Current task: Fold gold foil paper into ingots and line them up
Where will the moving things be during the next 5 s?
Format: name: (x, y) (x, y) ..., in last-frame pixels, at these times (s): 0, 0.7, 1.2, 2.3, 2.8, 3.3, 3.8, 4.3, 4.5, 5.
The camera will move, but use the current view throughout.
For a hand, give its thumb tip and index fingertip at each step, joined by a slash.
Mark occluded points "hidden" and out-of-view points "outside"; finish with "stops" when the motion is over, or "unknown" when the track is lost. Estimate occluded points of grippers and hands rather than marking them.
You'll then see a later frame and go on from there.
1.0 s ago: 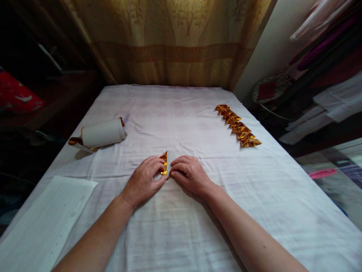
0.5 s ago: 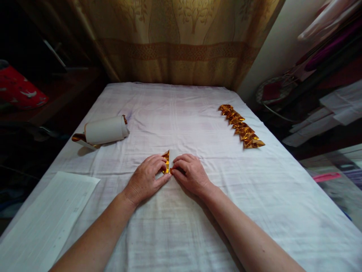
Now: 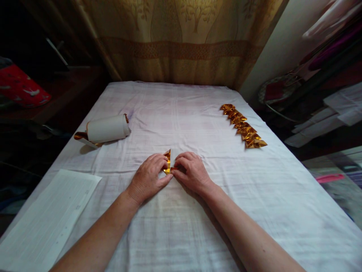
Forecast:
left hand: (170, 173)/(169, 171) (170, 173)/(168, 172) (167, 174)/(169, 171) (156, 167)/(165, 162) (156, 163)/(161, 166) (169, 173)/(173, 170) (170, 175)/(175, 170) (170, 175)/(179, 166) (170, 177)/(180, 169) (170, 176)/(177, 168)
right hand: (173, 170)/(175, 168) (172, 169)/(174, 166) (177, 165)/(173, 166) (186, 160)/(179, 155) (182, 163)/(178, 163) (176, 169)/(172, 169) (178, 163)/(175, 161) stops

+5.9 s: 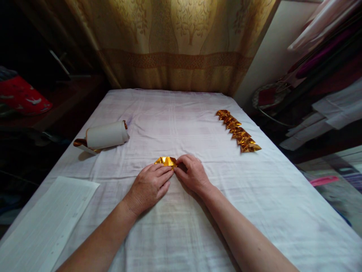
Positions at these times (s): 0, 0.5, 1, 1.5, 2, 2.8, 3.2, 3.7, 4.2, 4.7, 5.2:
left hand: (169, 181)/(176, 172) (168, 181)/(175, 173) (167, 181)/(173, 177) (164, 180)/(168, 180) (152, 167)/(154, 164) (158, 174)/(159, 169) (159, 171)/(159, 169) (157, 170)/(157, 169) (157, 165)/(156, 166) (156, 165)/(157, 165) (156, 166)/(161, 163)
right hand: (176, 167)/(176, 166) (180, 165)/(177, 166) (177, 165)/(176, 166) (176, 165)/(175, 163) (174, 167)/(171, 167) (171, 178)/(170, 170) (171, 175)/(169, 170) (173, 169)/(170, 169) (175, 166)/(174, 164) (175, 165)/(171, 165) (175, 165)/(171, 160)

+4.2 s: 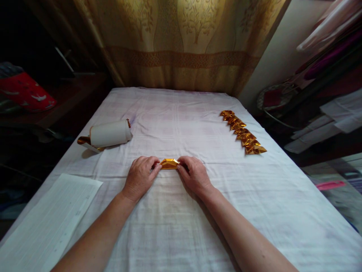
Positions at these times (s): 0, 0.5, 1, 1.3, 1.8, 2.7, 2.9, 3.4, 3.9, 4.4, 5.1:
gold foil paper ingot: (169, 164) (169, 163) (169, 164) (166, 164) (167, 163) (170, 164) (171, 166) (170, 171) stops
left hand: (160, 165)/(159, 165) (159, 165)/(160, 165) (159, 166)/(164, 163) (159, 166)/(164, 163) (158, 166)/(164, 162) (165, 173)/(169, 162) (165, 174)/(169, 164) (162, 168)/(163, 168) (165, 171)/(163, 171) (168, 174)/(164, 172) (166, 172)/(164, 172)
right hand: (178, 166)/(177, 164) (178, 165)/(174, 165) (178, 165)/(174, 160) (167, 181)/(164, 162) (171, 177)/(173, 160) (172, 176)/(173, 160) (175, 173)/(172, 161) (179, 169)/(175, 170) (179, 167)/(182, 172) (180, 166)/(180, 162) (176, 167)/(179, 163)

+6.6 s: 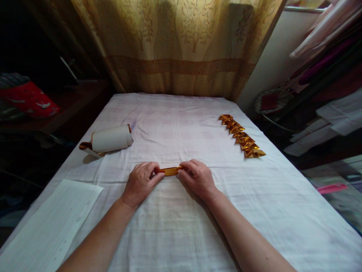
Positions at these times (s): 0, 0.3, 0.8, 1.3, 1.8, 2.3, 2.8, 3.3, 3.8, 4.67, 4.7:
right hand: (180, 171)/(179, 168) (180, 170)/(179, 171) (179, 170)/(176, 168) (180, 170)/(175, 167) (181, 168)/(176, 168) (181, 169)/(177, 171) (180, 170)/(176, 173) (180, 169)/(175, 172) (178, 171)/(174, 175) (181, 169)/(179, 169) (181, 169)/(180, 169)

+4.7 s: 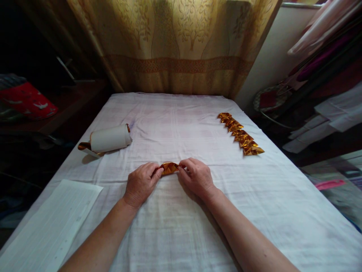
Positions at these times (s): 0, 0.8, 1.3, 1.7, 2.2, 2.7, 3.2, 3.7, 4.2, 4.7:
gold foil paper ingot: (170, 168) (255, 153) (258, 158) stops
gold foil sheet with white backing: hidden hidden hidden hidden hidden hidden (110, 141) (113, 139) (110, 138) (175, 181)
left hand: (161, 168)/(160, 171) (160, 167)/(158, 173) (159, 167)/(158, 172) (159, 167)/(158, 172) (158, 167)/(157, 174) (158, 167)/(157, 173) (112, 146)/(110, 135) (108, 143)/(105, 133) (104, 138)/(109, 133) (171, 188)/(166, 185)
right hand: (180, 168)/(179, 168) (271, 156)/(268, 154) (272, 161)/(271, 158) (271, 160)/(272, 157) (265, 156)/(265, 152) (204, 162)/(199, 158) (197, 169)/(194, 165) (198, 169)/(194, 165) (198, 169)/(194, 166) (201, 170)/(195, 165)

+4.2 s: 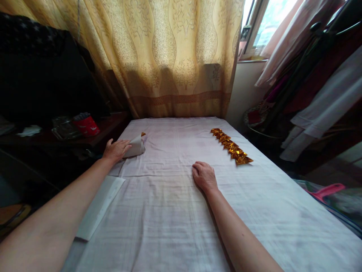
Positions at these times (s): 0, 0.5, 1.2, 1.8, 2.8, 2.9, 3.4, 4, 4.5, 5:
gold foil sheet with white backing: (132, 147) (176, 174) (172, 173) (172, 173) (174, 180) (174, 181) (175, 182) (174, 183) stops
left hand: (130, 146)/(132, 144) (173, 178)/(170, 179) (169, 186)/(168, 175) (171, 189)/(169, 175) (168, 179)/(168, 165) (168, 179)/(168, 168) (169, 182)/(170, 170) (166, 178)/(167, 174) (168, 177)/(166, 178) (167, 177)/(167, 178)
right hand: (194, 168)/(192, 167) (196, 169)/(192, 166) (183, 187)/(181, 173) (180, 190)/(178, 175) (183, 179)/(182, 170) (182, 179)/(182, 172) (183, 181)/(180, 176) (182, 175)/(183, 166) (182, 174)/(182, 169) (181, 176)/(181, 176)

